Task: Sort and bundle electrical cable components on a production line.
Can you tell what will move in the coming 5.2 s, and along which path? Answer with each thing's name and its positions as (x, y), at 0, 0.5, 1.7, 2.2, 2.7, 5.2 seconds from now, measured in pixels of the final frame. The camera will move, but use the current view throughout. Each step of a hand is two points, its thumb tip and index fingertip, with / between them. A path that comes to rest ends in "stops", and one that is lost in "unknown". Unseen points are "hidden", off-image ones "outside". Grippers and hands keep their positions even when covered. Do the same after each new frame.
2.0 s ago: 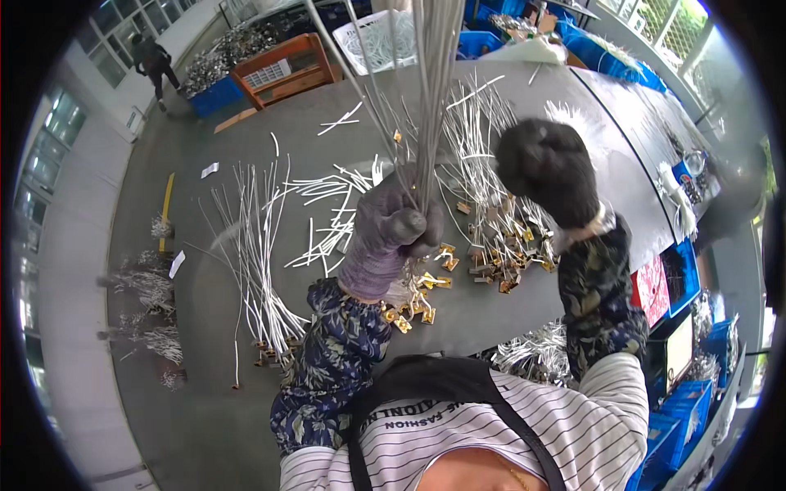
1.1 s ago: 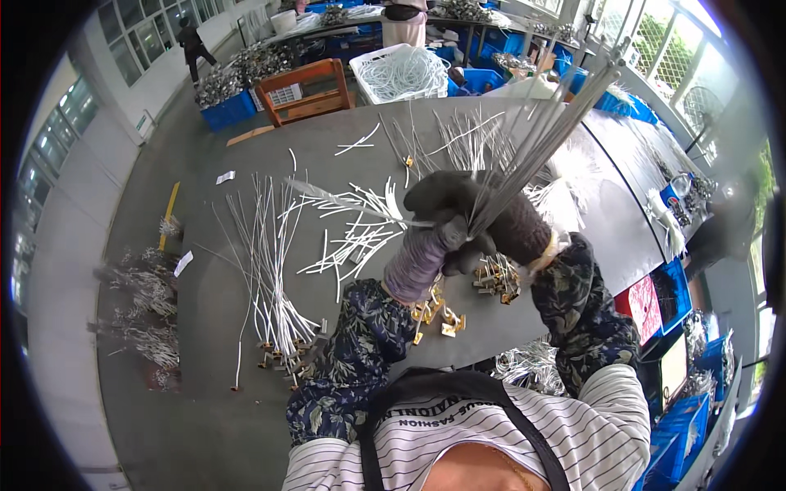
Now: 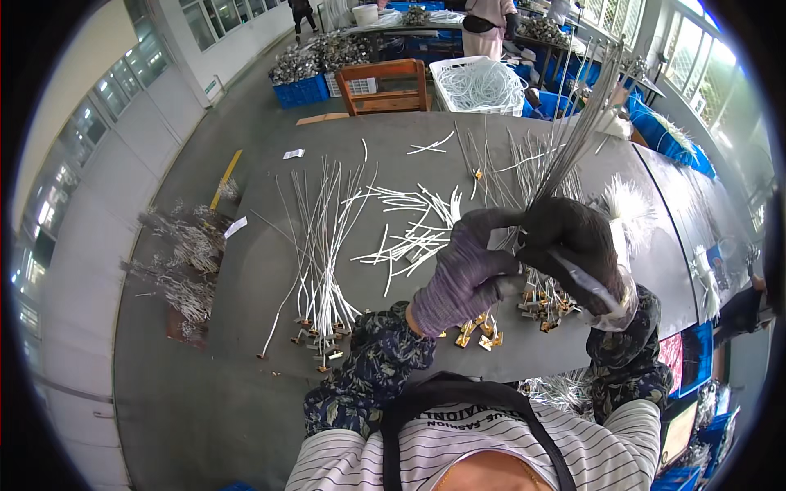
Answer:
bundle of wires with brass terminals: (522, 227) (529, 232) (526, 239) (526, 240) (532, 246) (215, 229)
bundle of wires with brass terminals: (317, 266) (317, 266) (317, 266) (317, 266) (317, 266) (461, 219)
white plastic tie strip: (522, 243) (531, 269) (537, 253) (525, 252) (529, 248) (172, 189)
left hand: (523, 284)/(516, 262) (519, 250)/(518, 212) (513, 264)/(509, 243) (516, 241)/(516, 224) (501, 209)/(499, 200) (502, 247)/(501, 206)
right hand: (533, 254)/(532, 240) (534, 251)/(531, 231) (531, 258)/(536, 242) (539, 251)/(537, 235) (545, 287)/(546, 270) (414, 273)/(428, 237)

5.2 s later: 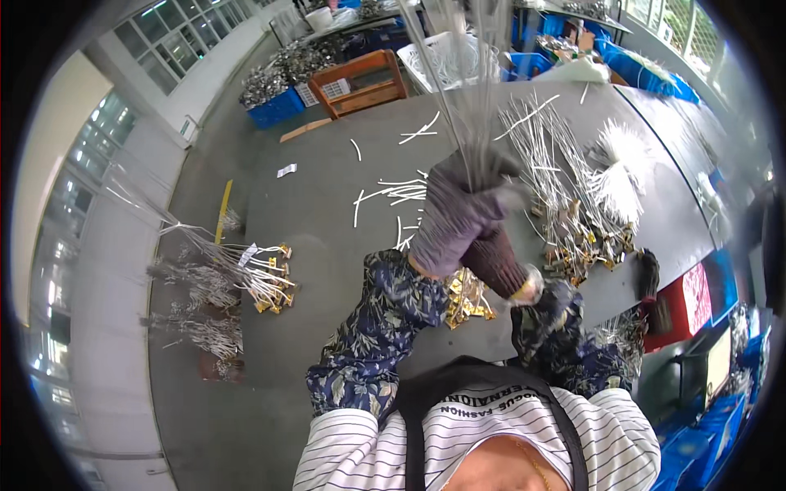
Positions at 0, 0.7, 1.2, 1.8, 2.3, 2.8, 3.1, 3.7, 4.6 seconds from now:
bundle of wires with brass terminals: (473, 190) (531, 231) (505, 216) (509, 213) (509, 200) (575, 208) (593, 208) (572, 185) (548, 196)
left hand: (523, 207)/(511, 168) (575, 199)/(568, 188) (551, 210)/(550, 199) (468, 205)/(481, 202) (401, 195)/(453, 193) (498, 205)/(509, 201) (527, 211)/(524, 219) (532, 202)/(520, 218) (535, 184)/(540, 182)

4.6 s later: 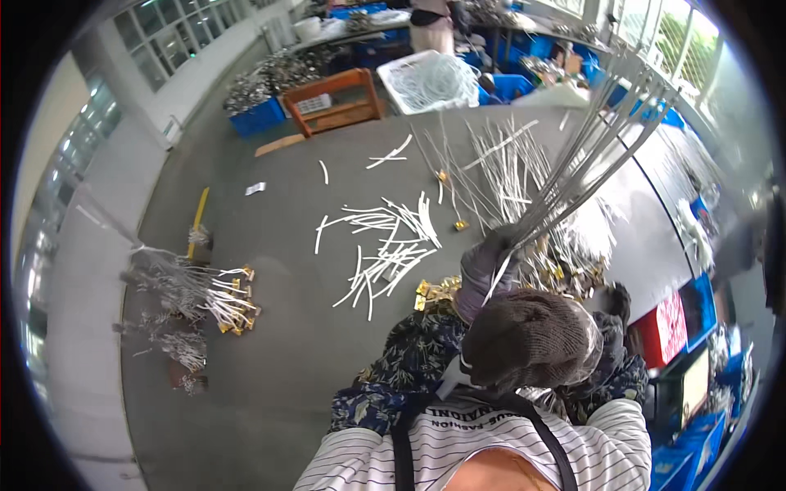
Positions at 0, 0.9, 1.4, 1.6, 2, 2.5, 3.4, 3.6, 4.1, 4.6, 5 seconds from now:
bundle of wires with brass terminals: (504, 252) (486, 239) (480, 259) (484, 250) (475, 252) (461, 260) (464, 256) (462, 250) (455, 247) (258, 324) (214, 333)
white plastic tie strip: (494, 282) (444, 277) (470, 271) (499, 301) (478, 254) (455, 260) (450, 280) (441, 257) (451, 245) (164, 295) (158, 315)
left hand: (494, 232)/(502, 228) (456, 243)/(461, 237) (466, 282)/(458, 257) (479, 294)/(473, 268) (463, 262)/(456, 244) (391, 205)/(398, 233) (446, 314)/(445, 298) (430, 269)/(436, 241) (411, 242)/(407, 231) (201, 305)/(213, 291) (175, 331)/(171, 333)
right hand: (514, 378)/(504, 341) (467, 302)/(471, 286) (473, 290)/(484, 270) (480, 281)/(467, 261) (500, 274)/(495, 260) (473, 310)/(476, 293) (461, 286)/(450, 271) (467, 277)/(448, 261) (484, 275)/(486, 274) (446, 327)/(444, 324) (454, 352)/(458, 353)

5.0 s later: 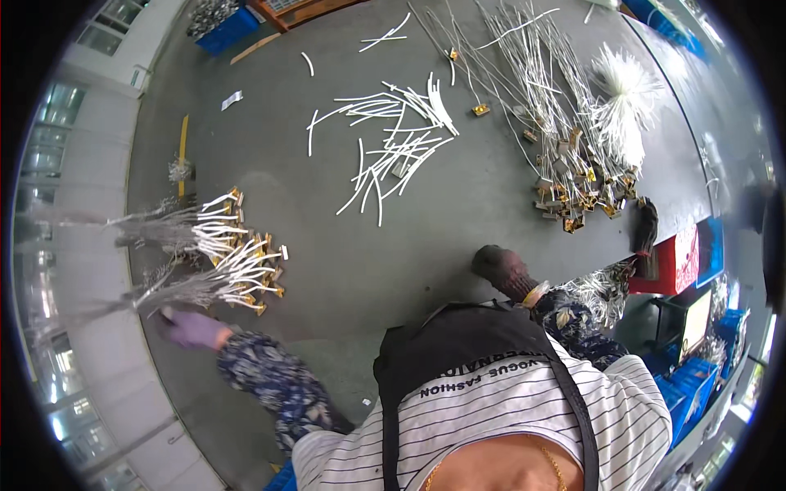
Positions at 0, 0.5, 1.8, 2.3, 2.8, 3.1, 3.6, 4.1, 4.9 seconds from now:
bunch of short white sleeves: (399, 135) (401, 131) (387, 124) (363, 146) (315, 175) (339, 181) (354, 195) stops
left hand: (171, 300)/(169, 302) (415, 174)/(380, 143) (368, 147)/(358, 135) (365, 149)/(367, 150) (327, 177)/(330, 190) (348, 181)/(343, 179) (357, 203)/(347, 187) (348, 210)/(342, 196) (354, 204)/(344, 192)
right hand: (479, 263)/(482, 263) (471, 257)/(474, 257) (421, 136)/(426, 130) (372, 167)/(385, 164) (391, 95)/(389, 91) (413, 97)/(418, 94) (414, 166)/(414, 161) (406, 170)/(406, 166) (409, 173)/(410, 170)

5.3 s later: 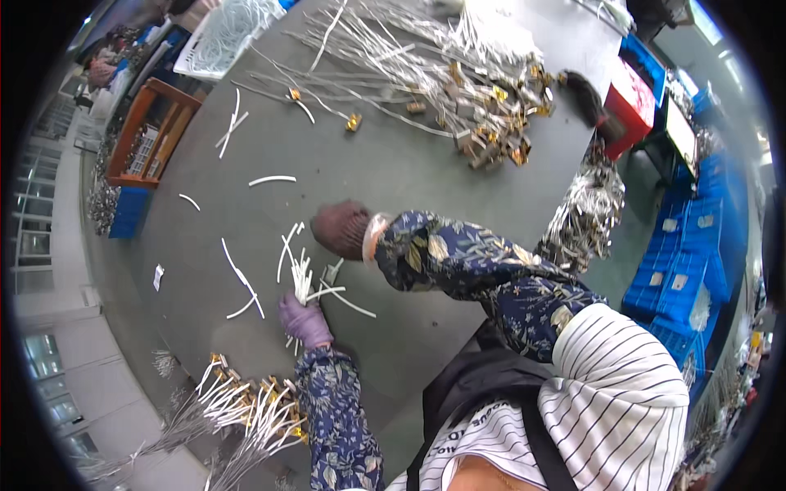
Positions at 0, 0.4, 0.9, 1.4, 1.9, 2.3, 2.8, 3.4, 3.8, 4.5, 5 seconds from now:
bunch of short white sleeves: (301, 288) (294, 282) (231, 281) (252, 292) (276, 305) (263, 303) (288, 312) (314, 309) (360, 329) (270, 274) (356, 277)
single wire with brass terminal: (309, 93) (309, 93) (309, 93) (309, 93) (309, 93) (309, 93) (309, 93) (309, 93) (309, 93) (309, 93) (320, 110)
left hand: (312, 300)/(293, 294) (304, 287)/(289, 290) (252, 289)/(239, 293) (236, 298)/(222, 293) (295, 312)/(279, 305) (278, 301)/(285, 305) (307, 302)/(302, 298) (336, 309)/(331, 300) (394, 345)/(393, 338) (290, 261)/(287, 260) (358, 270)/(356, 264)
right hand: (341, 237)/(342, 234) (342, 232)/(339, 227) (536, 281)/(533, 275) (480, 265)/(481, 259) (463, 237)/(460, 232) (496, 330)/(494, 322) (467, 362)/(466, 353) (357, 290)/(353, 293) (341, 304)/(334, 292) (327, 243)/(333, 230) (371, 154)/(380, 148)

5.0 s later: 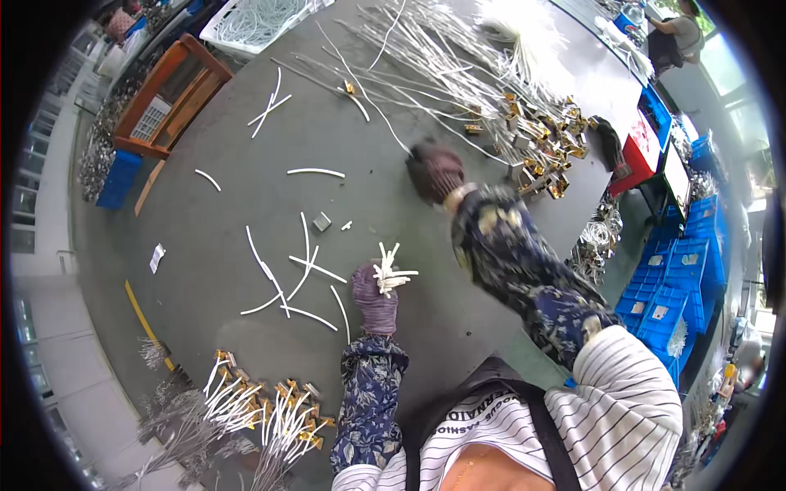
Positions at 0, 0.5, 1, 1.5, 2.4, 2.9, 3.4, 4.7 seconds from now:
bunch of short white sleeves: (388, 273) (457, 228) (435, 181) (423, 177) (416, 208) (374, 217) (449, 229) (509, 202)
single wire with brass terminal: (375, 108) (476, 187) (560, 276) (560, 281) (551, 280) (554, 290) (560, 298) (427, 204)
left hand: (392, 266)/(389, 260) (472, 222)/(476, 220) (459, 172)/(457, 168) (440, 166)/(444, 164) (442, 205)/(448, 203) (401, 191)/(401, 188) (490, 229)/(492, 224) (520, 202)/(526, 207)
right hand: (421, 159)/(427, 155) (516, 288)/(515, 280) (596, 346)/(595, 349) (598, 337)/(598, 336) (594, 333)/(595, 334) (598, 335)/(600, 337) (592, 320)/(590, 322) (564, 288)/(563, 278)

